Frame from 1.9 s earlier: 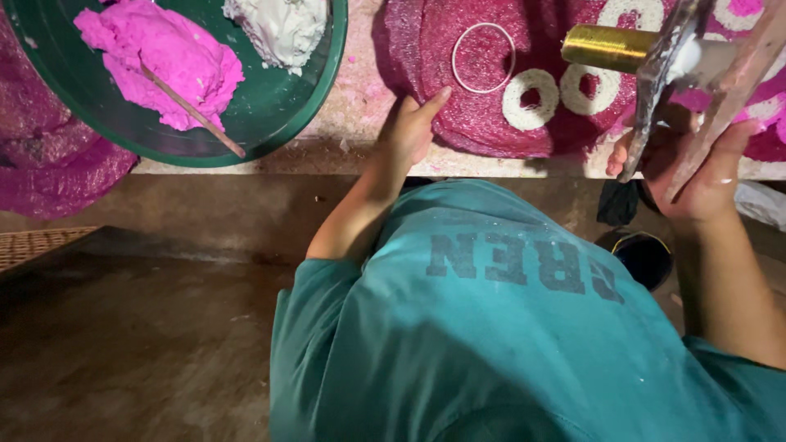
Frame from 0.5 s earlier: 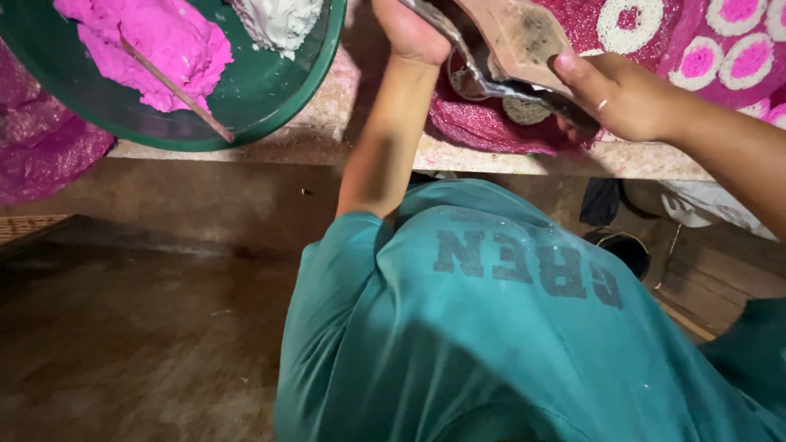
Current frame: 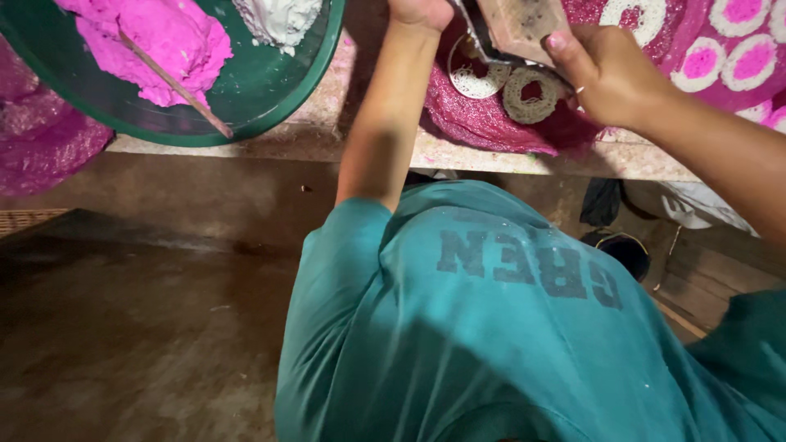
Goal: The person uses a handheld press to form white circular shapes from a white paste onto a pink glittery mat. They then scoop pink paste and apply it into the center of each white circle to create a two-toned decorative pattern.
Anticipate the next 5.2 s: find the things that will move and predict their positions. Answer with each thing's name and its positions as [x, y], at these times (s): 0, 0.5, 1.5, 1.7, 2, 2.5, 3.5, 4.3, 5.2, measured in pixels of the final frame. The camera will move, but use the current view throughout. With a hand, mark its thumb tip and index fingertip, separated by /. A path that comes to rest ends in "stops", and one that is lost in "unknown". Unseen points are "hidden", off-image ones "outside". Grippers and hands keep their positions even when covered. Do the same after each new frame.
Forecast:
wooden press with brass nozzle for white paste: [516, 31] [628, 29] outside [687, 200] [677, 270] [442, 222] [57, 33] outside [100, 38]
thin white guide ring: [478, 66] [478, 66] [597, 37] [588, 42] stops
wooden spatula for white paste: hidden hidden outside outside outside outside hidden [276, 35] [97, 57]
right hand: [554, 39]/[557, 70] [685, 44]/[665, 89] [777, 239]/[708, 213] [712, 265]/[736, 215] outside/[780, 213] [617, 261]/[575, 206] outside [298, 33]/[313, 28] [161, 77]/[100, 34]

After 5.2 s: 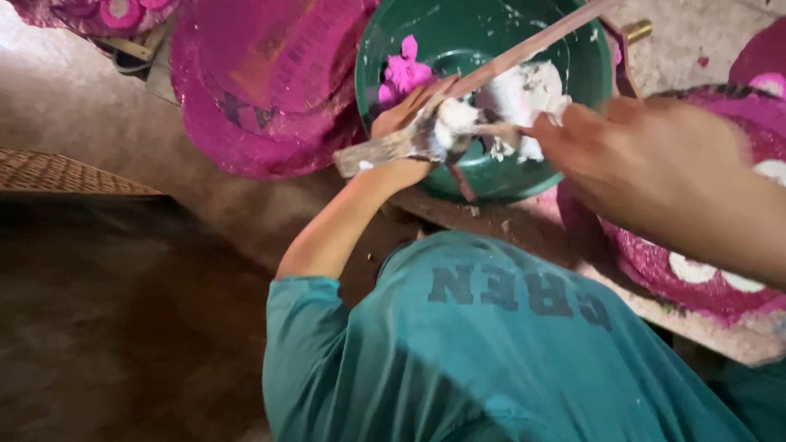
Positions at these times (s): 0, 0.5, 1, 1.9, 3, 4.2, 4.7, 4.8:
wooden press with brass nozzle for white paste: [448, 113] [443, 107] [416, 66] [414, 36] outside outside outside outside
wooden spatula for white paste: [501, 130] [482, 124] [525, 64] [570, 69] hidden [704, 53] stops
left hand: [448, 130]/[454, 90] [442, 122]/[442, 72] [417, 85]/[397, 38] [420, 85]/[418, 68] outside unknown
right hand: [577, 156]/[549, 126] [545, 156]/[530, 125] [547, 133]/[526, 87] [583, 100]/[582, 65] outside outside outside outside

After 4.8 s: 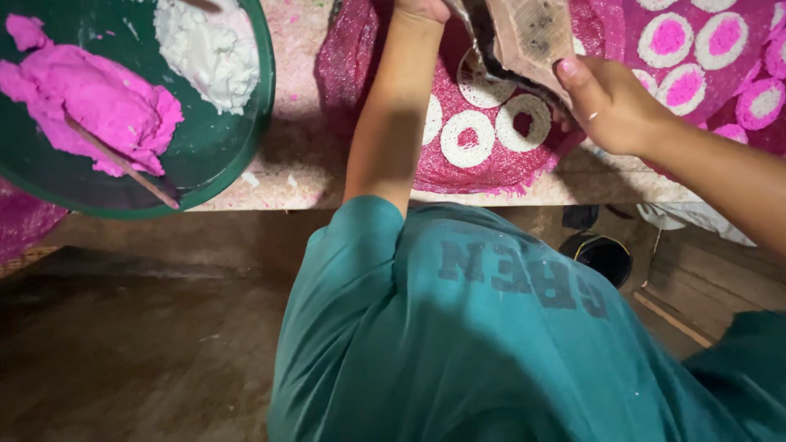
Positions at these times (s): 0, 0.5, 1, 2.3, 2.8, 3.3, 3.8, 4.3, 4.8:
wooden press with brass nozzle for white paste: [522, 43] [661, 70] [709, 75] [468, 29] outside outside [674, 47] [680, 114] [590, 308]
thin white guide ring: [486, 79] [486, 79] [492, 49] [446, 47] [446, 47] [446, 47] [453, 27] [485, 12] [498, 12]
right hand: [566, 60]/[576, 106] [727, 106]/[661, 110] outside/[681, 100] [519, 35]/[539, 83] [511, 15]/[529, 40] [640, 3]/[635, 46] [722, 106]/[647, 103] [684, 197]/[640, 178] [687, 329]/[672, 255]

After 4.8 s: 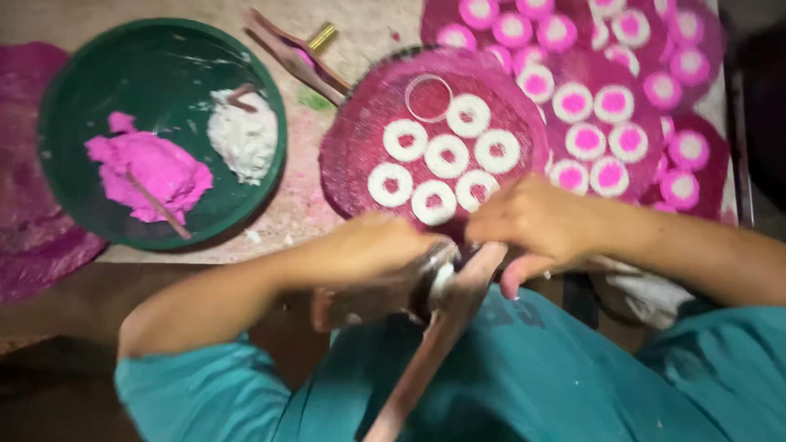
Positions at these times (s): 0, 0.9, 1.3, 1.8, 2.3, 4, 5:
wooden press with brass nozzle for white paste: [436, 289] [115, 184] [89, 177] [96, 187] [80, 167] [115, 142] [149, 142]
wooden spatula for white paste: [241, 93] [256, 68] [262, 58] [267, 94] [233, 120] [120, 137] hidden
left hand: [415, 296]/[426, 275] [153, 212]/[156, 202] [122, 196]/[93, 181] [130, 192]/[96, 174] [99, 171]/[53, 144] [117, 147]/[105, 129] [162, 186]/[172, 186]
right hand: [497, 296]/[494, 244] [225, 81]/[219, 58] [272, 66]/[277, 58] [264, 99]/[270, 93] [216, 115]/[219, 118] [133, 179]/[79, 150] [185, 125]/[167, 92]

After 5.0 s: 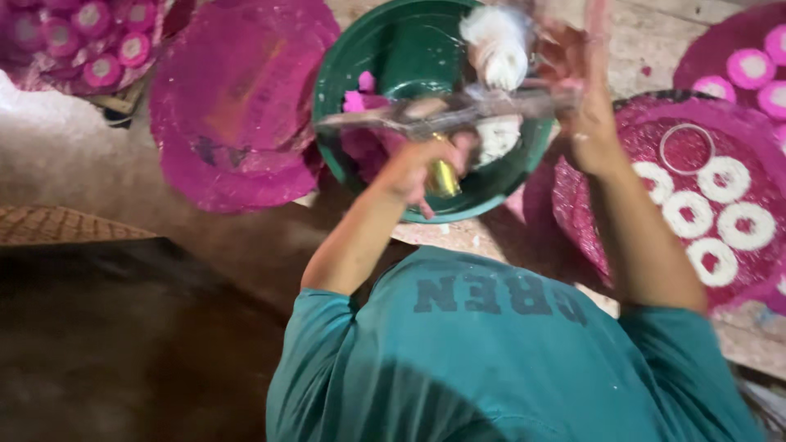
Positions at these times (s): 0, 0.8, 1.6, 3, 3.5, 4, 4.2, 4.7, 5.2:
wooden press with brass nozzle for white paste: [473, 104] [740, 241] outside [715, 176] [718, 152] [737, 167] outside outside [660, 14]
thin white guide ring: [686, 149] [686, 149] [686, 149] [686, 149] [686, 149] [686, 149] [686, 149] [629, 162] [563, 214]
round tray with pink glittery mat: [675, 203] [675, 203] [684, 187] outside stops
left hand: [460, 151]/[464, 153] [690, 269]/[695, 247] [572, 168]/[571, 148] [594, 91]/[635, 110] unknown
right hand: [523, 100]/[527, 62] outside outside outside/[743, 219] [772, 177]/[754, 206] outside/[776, 225] outside outside [665, 10]/outside

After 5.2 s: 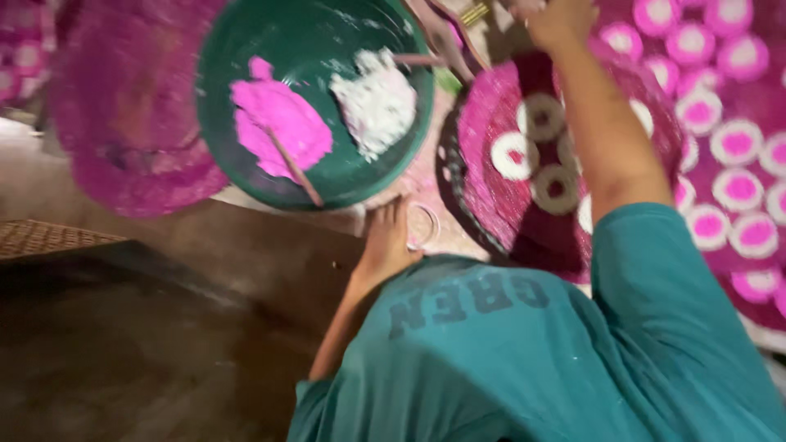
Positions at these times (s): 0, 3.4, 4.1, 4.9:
wooden press with brass nozzle for white paste: [510, 15] hidden hidden [448, 6]
wooden press with brass nozzle for pink paste: [452, 34] [564, 84] [593, 61] [271, 258]
thin white guide ring: [419, 226] [382, 199] stops
left hand: [422, 249]/[405, 192] [524, 18]/[528, 35] [512, 126]/[504, 84] [189, 364]/[213, 343]
right hand: [512, 11]/outside [595, 93]/[596, 117] [629, 102]/[618, 108] [307, 301]/[311, 271]

